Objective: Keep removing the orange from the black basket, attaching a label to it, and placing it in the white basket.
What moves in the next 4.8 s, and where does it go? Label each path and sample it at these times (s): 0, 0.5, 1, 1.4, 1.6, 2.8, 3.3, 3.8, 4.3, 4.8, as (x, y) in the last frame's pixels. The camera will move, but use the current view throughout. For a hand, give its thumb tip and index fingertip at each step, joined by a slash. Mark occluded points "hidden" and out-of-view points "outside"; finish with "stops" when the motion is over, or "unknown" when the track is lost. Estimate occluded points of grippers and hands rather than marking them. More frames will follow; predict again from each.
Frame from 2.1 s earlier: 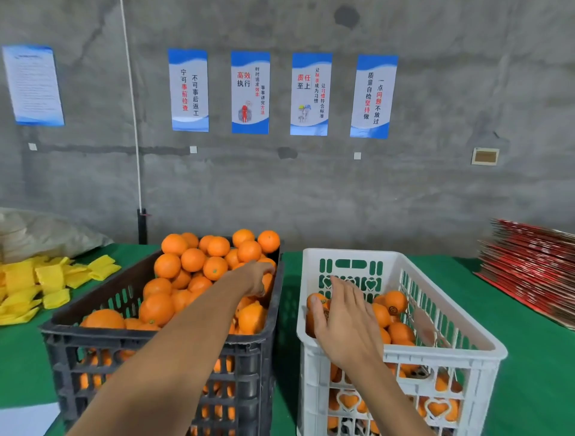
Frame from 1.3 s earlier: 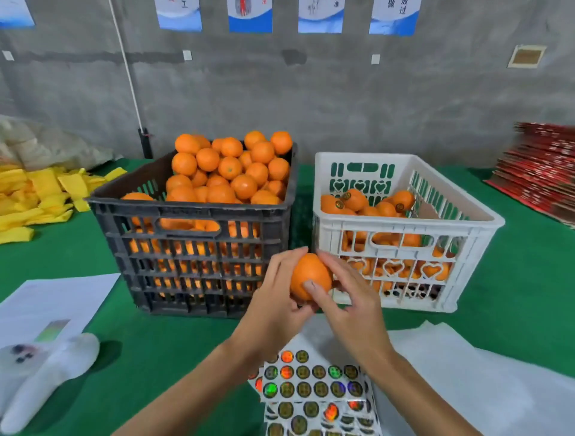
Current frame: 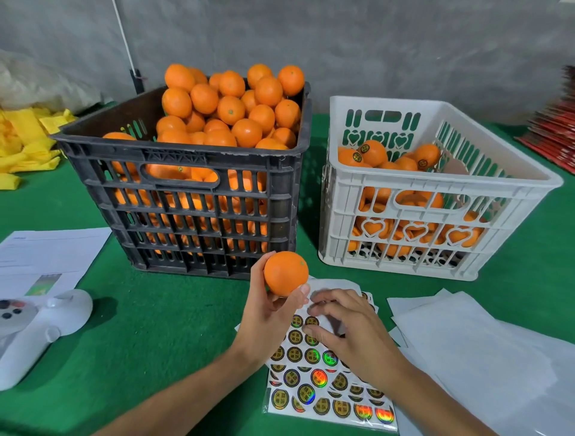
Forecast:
orange: (286, 273) (290, 276) (295, 278) (298, 281) (299, 281) (403, 108) hidden hidden hidden hidden
orange: hidden hidden hidden hidden hidden hidden hidden (263, 103) (309, 207) (280, 270)
sheet of round holographic stickers: (319, 331) (321, 334) (329, 336) (333, 342) (335, 345) (386, 354) (386, 354) (386, 354) (386, 354) (323, 335)
left hand: (305, 285)/(280, 253) (311, 289)/(286, 256) (313, 292)/(290, 257) (319, 296)/(292, 257) (321, 298)/(292, 258) (365, 122)/(416, 64) unknown
right hand: (304, 330)/(306, 309) (309, 329)/(304, 316) (312, 324)/(307, 315) (312, 326)/(306, 314) (313, 324)/(307, 314) (413, 123)/(433, 96) (334, 137)/(349, 126) (336, 133)/(349, 121) (318, 216)/(333, 174) (296, 345)/(290, 306)

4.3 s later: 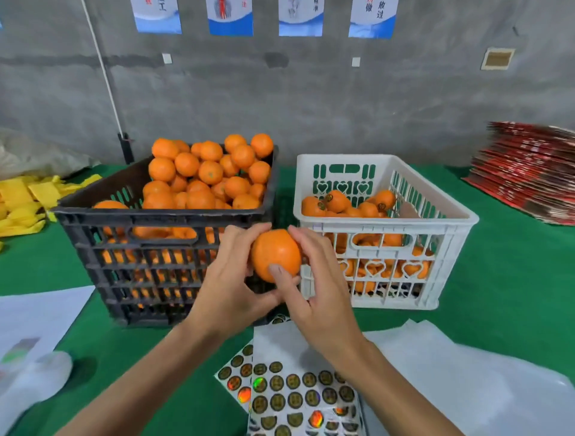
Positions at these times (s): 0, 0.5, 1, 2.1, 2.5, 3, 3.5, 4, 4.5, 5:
orange: (276, 255) (258, 315) (264, 325) (272, 328) (308, 243) (371, 193) hidden hidden hidden hidden
orange: hidden hidden hidden hidden hidden (252, 209) (254, 172) (268, 291) (255, 323) (246, 321)
sheet of round holographic stickers: (300, 373) (294, 373) (295, 375) (290, 384) (290, 384) (290, 384) (290, 384) (290, 384) (299, 387) (302, 389)
left hand: (296, 281)/(271, 227) (274, 334)/(249, 294) (278, 341)/(255, 300) (288, 345)/(270, 309) (307, 271)/(298, 214) (244, 211)/(259, 197) (256, 185)/(260, 160) (281, 316)/(267, 264) (268, 347)/(256, 298) (258, 336)/(243, 293)
right hand: (277, 264)/(289, 228) (273, 387)/(267, 350) (278, 372)/(273, 358) (286, 319)/(280, 314) (299, 263)/(328, 221) (307, 194)/(316, 171) (303, 193)/(310, 168) (265, 304)/(270, 264) (265, 388)/(269, 336) (264, 361)/(272, 335)

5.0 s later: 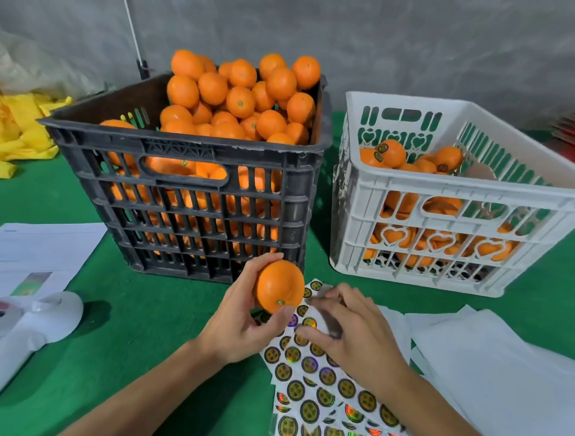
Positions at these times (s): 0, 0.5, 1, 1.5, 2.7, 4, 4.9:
orange: (279, 287) (294, 302) (296, 302) (297, 301) hidden hidden hidden
orange: hidden hidden hidden hidden (283, 147) (287, 282) (289, 296)
sheet of round holographic stickers: (337, 369) (361, 367) (363, 367) (358, 372) (358, 372) (358, 372) (346, 387)
left hand: (292, 306)/(276, 252) (307, 316)/(293, 269) (304, 312)/(295, 271) (306, 309)/(298, 271) (281, 148)/(298, 137) (303, 307)/(296, 257) (302, 313)/(287, 270)
right hand: (296, 332)/(304, 302) (317, 329)/(313, 296) (316, 310)/(314, 308) (342, 277)/(335, 281) (374, 124)/(379, 105) (329, 280)/(320, 255) (313, 336)/(306, 306)

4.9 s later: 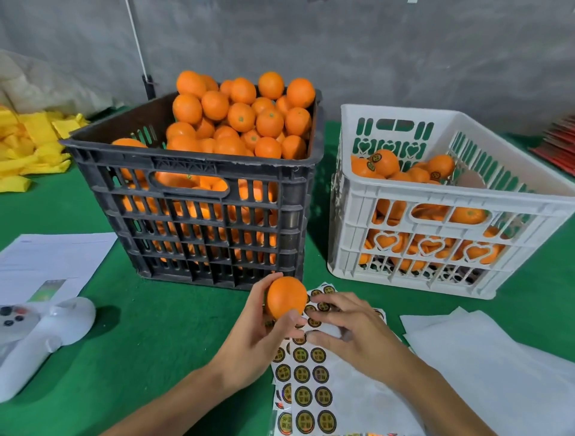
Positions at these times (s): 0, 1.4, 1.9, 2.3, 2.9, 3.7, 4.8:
orange: (287, 298) (427, 97) hidden hidden hidden hidden hidden
orange: hidden hidden (232, 153) (333, 78) (304, 292) (300, 294) (305, 301)
left hand: (298, 314)/(285, 275) (333, 95)/(344, 60) (238, 162)/(247, 141) (356, 113)/(338, 36) (320, 316)/(306, 271) (308, 313)/(293, 269) (314, 322)/(301, 278)
right hand: (310, 337)/(304, 309) (412, 126)/(417, 88) (377, 142)/(367, 151) (334, 90)/(357, 47) (306, 345)/(317, 281) (317, 363)/(312, 326) (324, 346)/(315, 327)

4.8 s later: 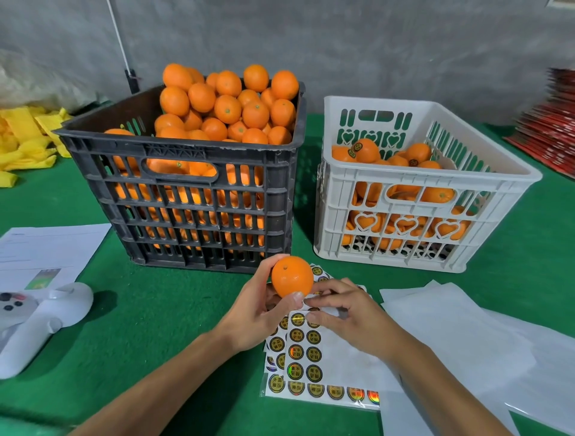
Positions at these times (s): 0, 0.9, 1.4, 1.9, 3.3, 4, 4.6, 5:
orange: (292, 277) (289, 273) (400, 96) hidden hidden hidden hidden hidden
orange: hidden hidden hidden hidden (332, 192) (291, 267) (299, 279) (299, 278)
sheet of round holographic stickers: (330, 349) (329, 355) (329, 355) (329, 355) (329, 355) (329, 355) (335, 340) (337, 339)
left hand: (301, 295)/(288, 257) (301, 291)/(289, 251) (341, 97)/(355, 52) (239, 165)/(240, 148) (339, 228)/(309, 193) (306, 286)/(285, 242) (309, 298)/(292, 251) (309, 295)/(294, 252)
right hand: (310, 317)/(302, 302) (308, 275)/(302, 261) (387, 108)/(432, 51) (362, 145)/(379, 123) (333, 205)/(353, 154) (311, 354)/(300, 314) (317, 320)/(314, 303) (318, 318)/(313, 300)

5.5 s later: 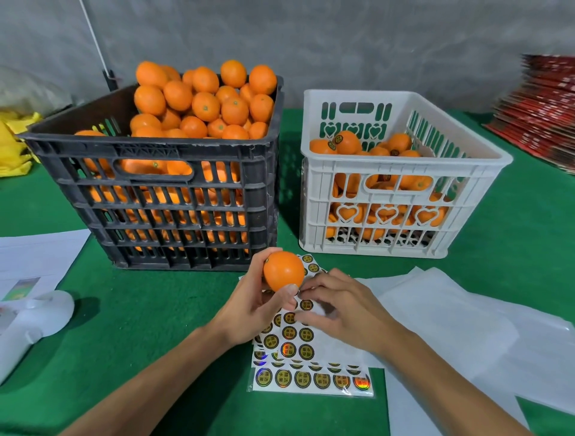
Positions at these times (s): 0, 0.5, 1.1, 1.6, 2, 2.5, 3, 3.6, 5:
orange: (284, 271) (284, 273) (284, 271) (283, 261) (276, 261) (278, 264) (276, 264) (277, 257) (277, 264)
sheet of round holographic stickers: (322, 334) (322, 335) (319, 329) (318, 324) stops
left hand: (294, 287)/(280, 250) (296, 289)/(282, 249) (295, 285)/(280, 248) (280, 257)/(288, 253) (272, 254)/(286, 258) (280, 257)/(281, 265) (279, 256)/(291, 268) (275, 251)/(286, 257) (278, 253)/(292, 266)
right hand: (298, 312)/(298, 296) (300, 314)/(301, 286) (301, 301)/(310, 271) (302, 303)/(305, 279) (306, 298)/(306, 276) (307, 296)/(310, 280) (308, 294)/(314, 279) (305, 295)/(307, 280) (311, 286)/(312, 279)

